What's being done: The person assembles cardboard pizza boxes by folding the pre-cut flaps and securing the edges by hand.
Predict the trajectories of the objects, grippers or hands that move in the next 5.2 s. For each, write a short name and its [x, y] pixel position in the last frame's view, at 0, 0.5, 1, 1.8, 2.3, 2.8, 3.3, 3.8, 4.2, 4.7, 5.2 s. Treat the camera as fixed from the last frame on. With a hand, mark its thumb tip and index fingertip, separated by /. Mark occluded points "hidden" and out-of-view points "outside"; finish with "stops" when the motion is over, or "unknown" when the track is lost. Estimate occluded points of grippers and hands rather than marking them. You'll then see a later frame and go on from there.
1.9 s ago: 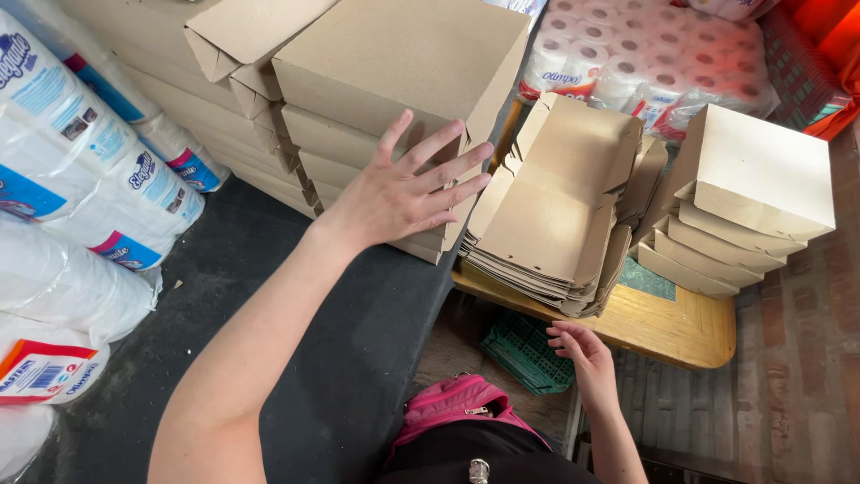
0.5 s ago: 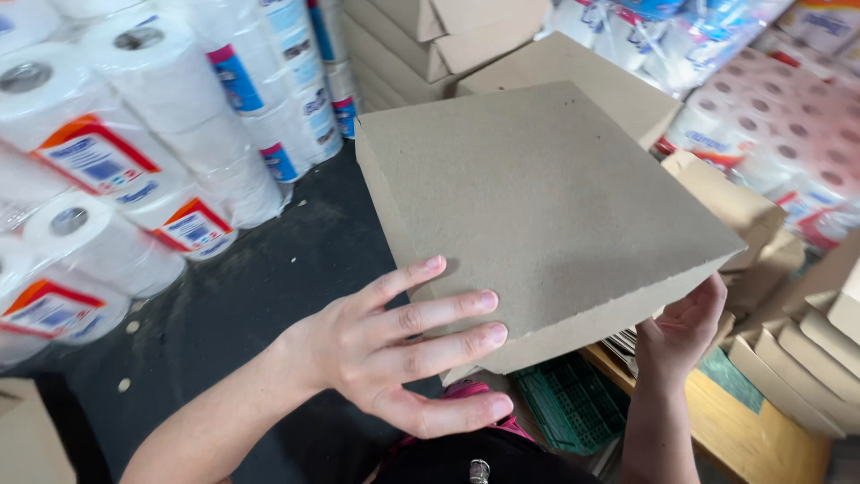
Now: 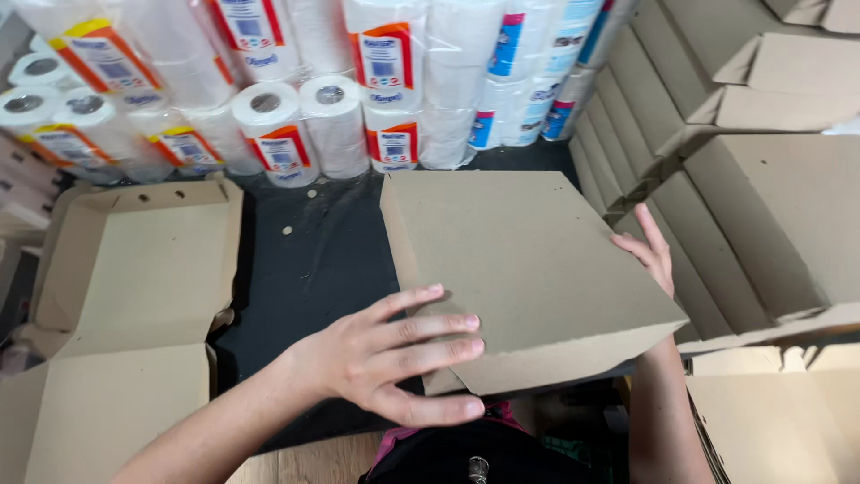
brown cardboard pizza box: [517, 269] [419, 209] [446, 211] [440, 198] [434, 186] [427, 186] [426, 185] [426, 186] [430, 184] [431, 186] [436, 193]
left hand: [478, 405]/[484, 404] [405, 292]/[437, 277] [428, 265]/[436, 221] [430, 249]/[444, 206] [414, 248]/[405, 190] [391, 245]/[368, 198] [388, 248]/[369, 206] [387, 251]/[369, 208] [383, 253]/[365, 212] [384, 256]/[367, 218] [369, 247]/[370, 248]
right hand: [619, 266]/[616, 239] [461, 234]/[470, 183] [440, 237]/[427, 185] [494, 192]/[506, 135] [506, 182]/[533, 138] [506, 195]/[512, 194] [511, 192]/[509, 210] [509, 199]/[507, 220] [541, 190]/[523, 208] [519, 203]/[534, 211] [505, 211]/[525, 219]

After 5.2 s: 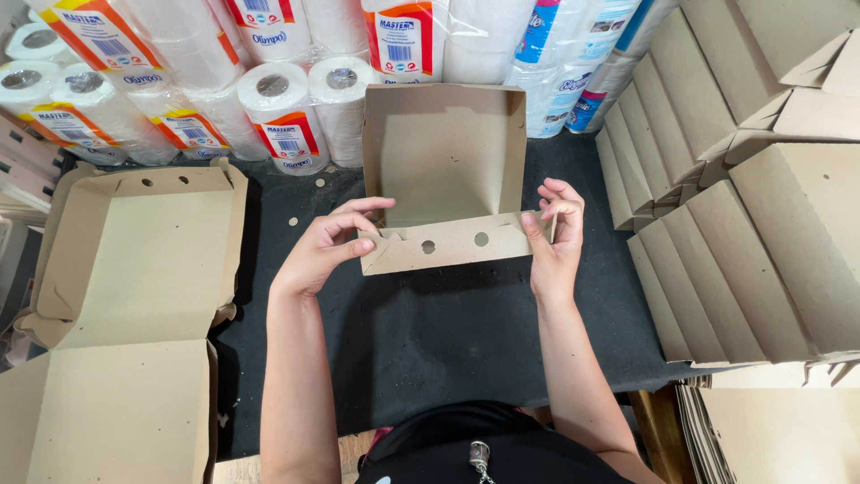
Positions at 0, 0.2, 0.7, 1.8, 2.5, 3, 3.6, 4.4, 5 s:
brown cardboard pizza box: [450, 188] [449, 182] [446, 224] [471, 224] [452, 225] [450, 228] [449, 229] [433, 238] [386, 244]
left hand: [377, 244]/[377, 244] [354, 229]/[352, 231] [389, 336]/[394, 319] [435, 312]/[442, 301] [414, 299]/[418, 301] [417, 305]/[423, 295] [417, 306]/[427, 290] [378, 311]/[386, 316] [415, 321]/[400, 290]
right hand: [525, 210]/[546, 219] [526, 211]/[548, 220] [521, 183]/[543, 167] [585, 254]/[571, 242] [492, 313]/[481, 301] [446, 300]/[444, 292] [442, 300]/[439, 292] [489, 314]/[498, 286] [457, 312]/[449, 306]

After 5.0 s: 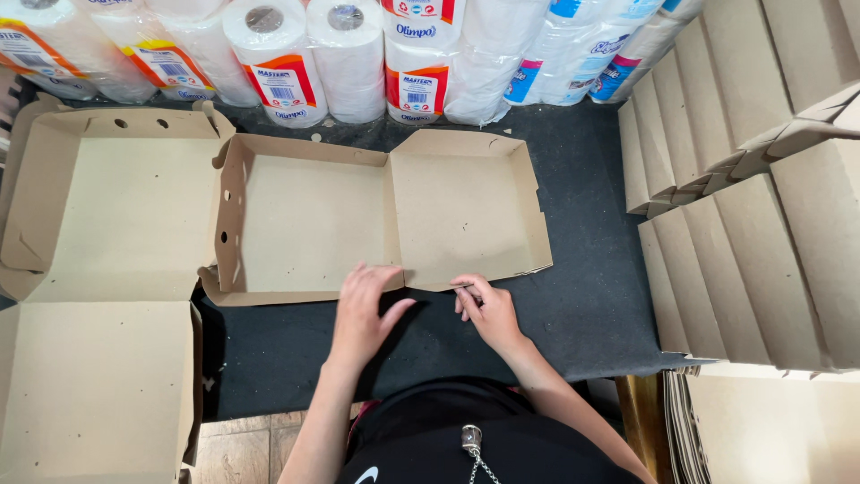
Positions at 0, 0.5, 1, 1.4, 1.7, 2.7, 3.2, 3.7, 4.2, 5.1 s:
brown cardboard pizza box: [387, 215] [386, 216] [387, 216] [387, 217] [391, 217] [391, 215] [403, 219] [397, 207] [355, 161] [318, 188]
left hand: [415, 300]/[401, 267] [449, 281]/[453, 259] [451, 280]/[455, 265] [451, 280]/[455, 264] [452, 282]/[455, 266] [451, 249]/[455, 234] [442, 132]/[440, 126] [415, 88]/[403, 71] [114, 117]/[171, 73] [177, 339]/[209, 275]
right hand: [458, 291]/[451, 285] [546, 278]/[544, 270] [539, 268]/[539, 265] [526, 274]/[525, 272] [570, 264]/[555, 269] [561, 252]/[559, 229] [599, 240]/[595, 219] [608, 250]/[602, 233] [519, 261]/[506, 253] [415, 339]/[405, 329]

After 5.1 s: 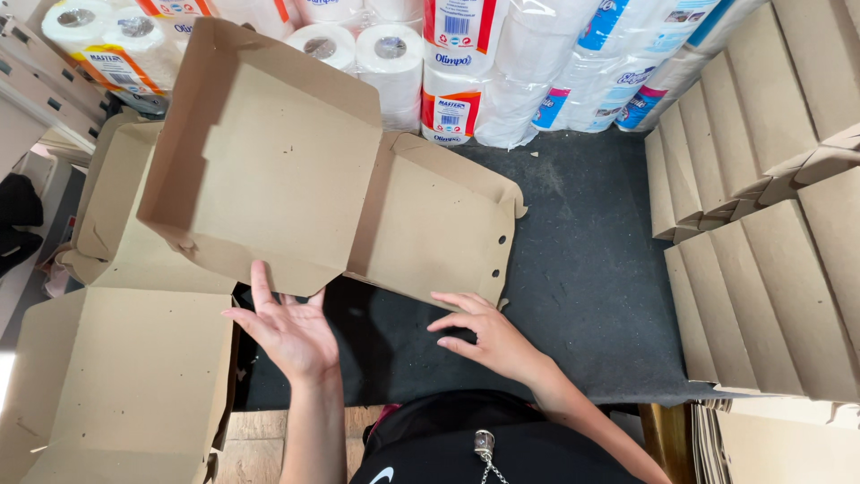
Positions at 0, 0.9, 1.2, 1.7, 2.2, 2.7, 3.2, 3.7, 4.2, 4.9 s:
brown cardboard pizza box: [360, 195] [422, 209] [422, 208] [420, 212] [420, 212] [422, 213] [442, 221] [461, 230] [463, 229] [461, 239]
left hand: [229, 319]/[257, 268] [427, 278]/[428, 280] [422, 271]/[422, 272] [423, 274]/[424, 277] [425, 274]/[423, 275] [436, 280]/[432, 283] [435, 296]/[438, 294] [341, 303]/[337, 305] [331, 299]/[336, 302] [301, 280]/[307, 271]
right hand: [439, 342]/[430, 332] [501, 293]/[513, 298] [505, 294]/[517, 299] [506, 295]/[521, 299] [505, 294]/[520, 299] [504, 292]/[522, 299] [569, 292]/[592, 304] [525, 301]/[527, 295] [430, 313]/[412, 307] [477, 345]/[468, 314]

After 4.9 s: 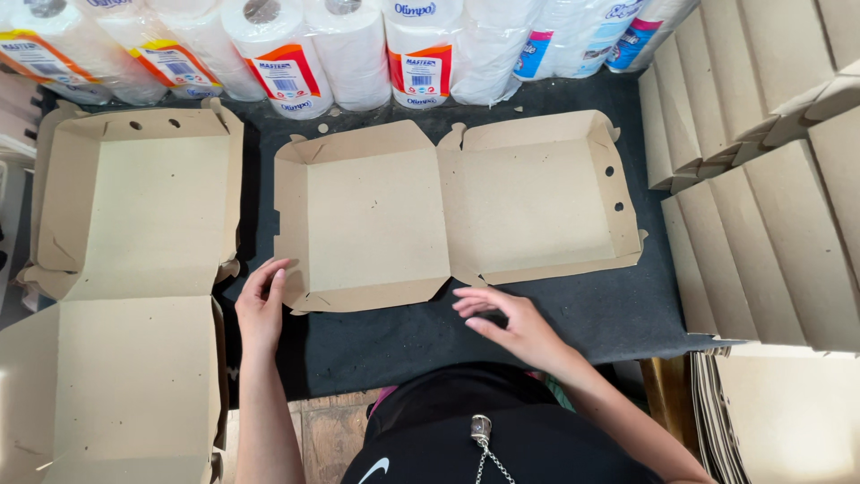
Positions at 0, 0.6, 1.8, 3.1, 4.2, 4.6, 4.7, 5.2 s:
brown cardboard pizza box: [443, 212] [442, 217] [79, 368] [107, 317] stops
brown cardboard pizza box: [840, 195] [840, 195] [840, 195] [840, 195] outside outside outside outside
left hand: [280, 271]/[286, 261] [249, 292]/[248, 276] outside [176, 391]/[166, 376] outside outside outside [629, 267]/[723, 308]
right hand: [469, 323]/[458, 291] [588, 260]/[576, 272] [212, 223]/[201, 226] [491, 262]/[480, 255] outside/[689, 481] outside/[696, 473] [716, 482]/[708, 462] [787, 392]/outside

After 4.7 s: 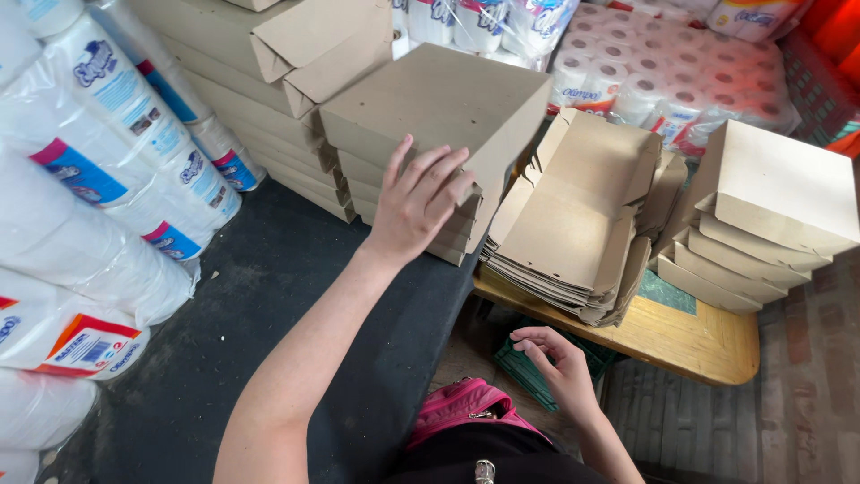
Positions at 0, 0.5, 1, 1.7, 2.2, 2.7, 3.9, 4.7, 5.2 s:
brown cardboard pizza box: [437, 118] [354, 231] [257, 369] [182, 394] [181, 381] [181, 374] [147, 392] [149, 388] [143, 396]
left hand: [470, 184]/[471, 173] [257, 358]/[267, 351] outside [191, 466]/[171, 457] [189, 425]/[149, 407] [219, 419]/[175, 402] outside outside outside
right hand: [524, 343]/[513, 336] [467, 272]/[503, 234] [289, 315]/[254, 276] [219, 389]/[162, 356] [201, 320]/[191, 311] [223, 330]/[191, 297] [240, 340]/[245, 333] [257, 299]/[262, 313] [263, 308]/[256, 320]

